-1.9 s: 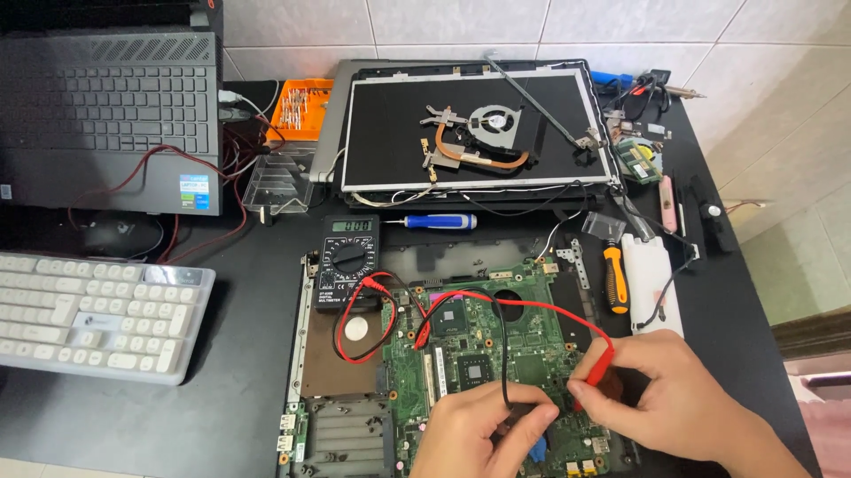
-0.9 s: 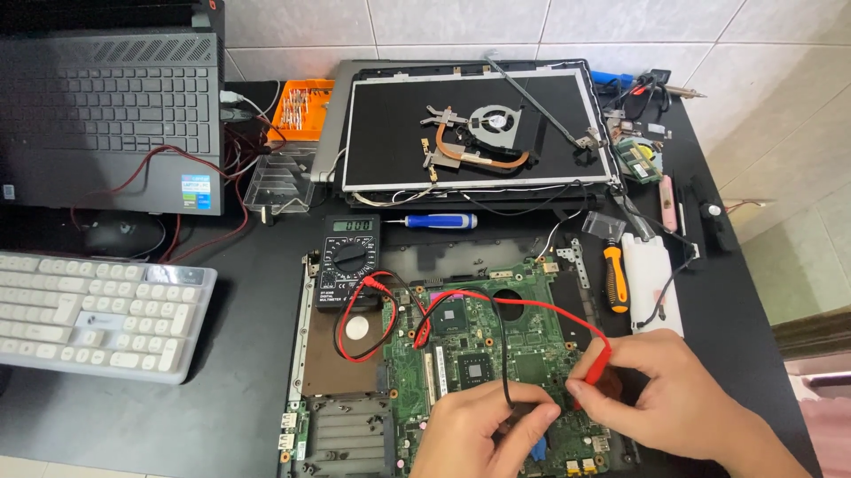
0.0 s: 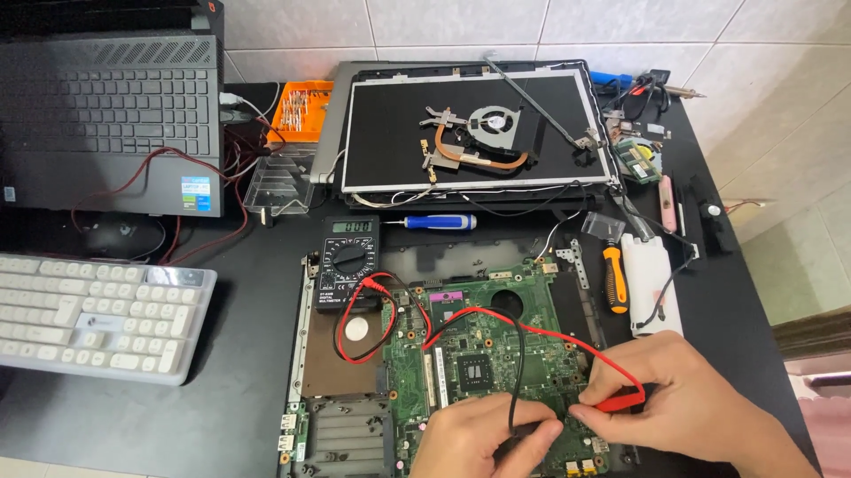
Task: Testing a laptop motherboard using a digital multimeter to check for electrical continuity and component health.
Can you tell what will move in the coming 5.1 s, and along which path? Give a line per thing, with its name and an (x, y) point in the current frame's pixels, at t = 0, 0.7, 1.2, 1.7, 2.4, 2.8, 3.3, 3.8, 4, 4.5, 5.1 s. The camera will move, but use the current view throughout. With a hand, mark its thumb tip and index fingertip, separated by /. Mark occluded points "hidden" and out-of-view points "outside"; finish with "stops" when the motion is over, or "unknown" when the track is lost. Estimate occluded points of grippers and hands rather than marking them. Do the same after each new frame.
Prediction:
red multimeter probe: (614, 402) (608, 397) (604, 396) (596, 393) (613, 364) (615, 372) (613, 376) (612, 377) (612, 378) (612, 376) (614, 363)
black multimeter probe: (523, 430) (529, 429) (527, 424) (523, 418) (524, 418) (539, 429) (545, 431) (546, 430) (546, 430) (546, 432) (479, 418)
left hand: (555, 423)/(553, 425) (559, 424)/(554, 422) (562, 422)/(551, 418) (557, 421)/(550, 412) (557, 418)/(553, 413) (576, 431)/(572, 420) (582, 434)/(575, 421) (583, 431)/(575, 421) (583, 431)/(575, 421) (581, 430)/(575, 422) (518, 409)/(524, 405)
right hand: (573, 415)/(606, 422) (569, 410)/(607, 422) (567, 414)/(596, 422) (566, 427)/(575, 411) (579, 384)/(589, 398) (584, 391)/(599, 407) (581, 396)/(593, 407) (581, 399)/(594, 408) (580, 400)/(591, 409) (581, 399)/(591, 408) (583, 382)/(589, 389)

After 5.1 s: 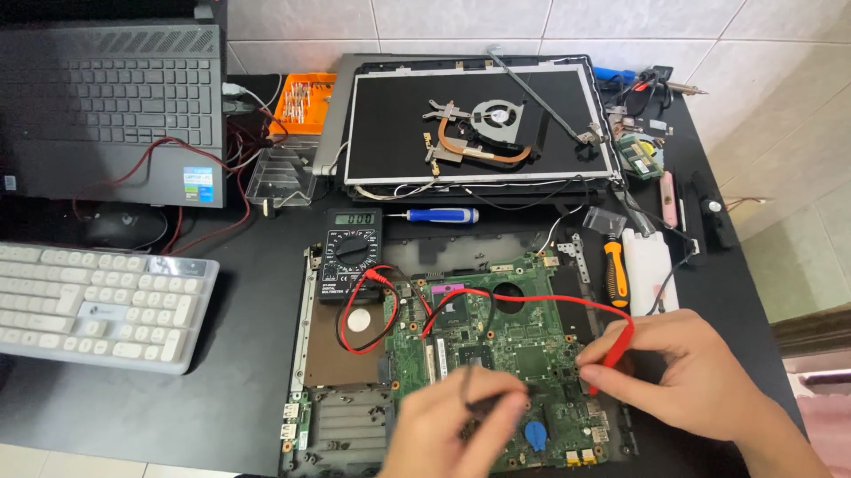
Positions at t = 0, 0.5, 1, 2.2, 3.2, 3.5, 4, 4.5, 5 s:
red multimeter probe: (614, 353) (534, 353) (531, 355) (536, 359) (546, 350) (541, 350) (536, 353) (530, 356) (529, 355)
black multimeter probe: (481, 405) (420, 376) stops
left hand: (520, 396)/(525, 392) (439, 374)/(448, 370) (443, 376)/(446, 363) (442, 374)/(445, 367) (440, 372)/(445, 373) stops
right hand: (584, 371)/(590, 379) (513, 359)/(506, 352) (509, 361)/(502, 359) (513, 362)/(505, 364) (527, 355)/(519, 350) (521, 359)/(512, 353) (515, 363)/(509, 357) (510, 364)/(500, 359) (509, 364)/(498, 360)

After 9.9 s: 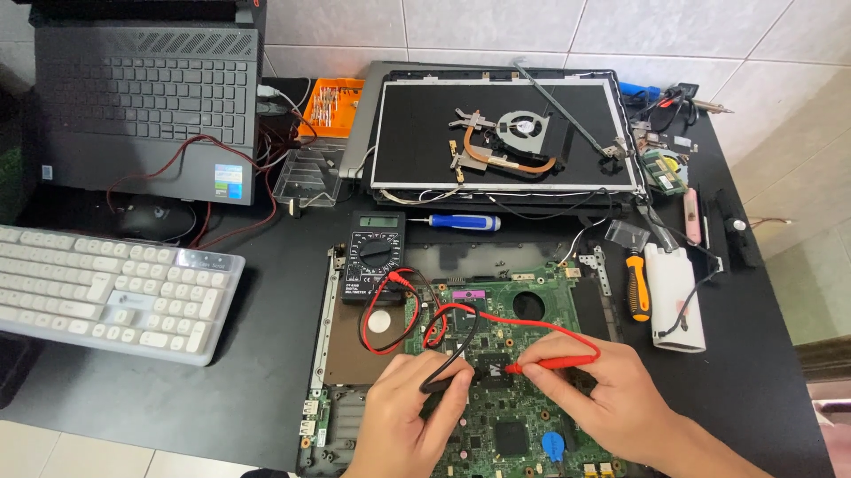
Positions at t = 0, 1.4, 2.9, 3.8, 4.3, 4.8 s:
red multimeter probe: (551, 364) (551, 364) (523, 307) stops
black multimeter probe: (441, 382) (442, 382) (428, 334) stops
left hand: (464, 377)/(469, 381) (464, 375)/(469, 379) (445, 328)/(453, 330) stops
right hand: (531, 367)/(521, 373) (532, 368)/(521, 370) (503, 316)/(495, 311) stops

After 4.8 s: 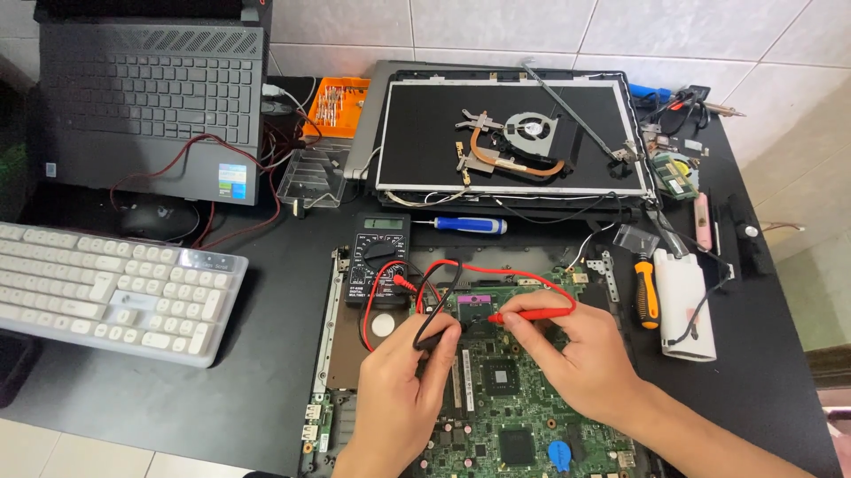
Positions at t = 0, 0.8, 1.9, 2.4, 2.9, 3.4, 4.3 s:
red multimeter probe: (531, 315) (530, 316) (530, 315) (530, 315) (530, 315) (543, 304) (551, 303)
black multimeter probe: (432, 340) (432, 341) (433, 342) (433, 342) (433, 342) (435, 341) (458, 351)
left hand: (449, 334)/(457, 337) (449, 335)/(456, 337) (450, 336)/(456, 340) (451, 336)/(458, 338) (450, 336)/(457, 339) (452, 340)/(458, 330) (480, 349)/(483, 335)
right hand: (512, 321)/(505, 317) (511, 324)/(502, 319) (510, 322)/(502, 316) (512, 322)/(502, 317) (512, 323)/(504, 318) (524, 311)/(515, 312) (533, 308)/(525, 309)

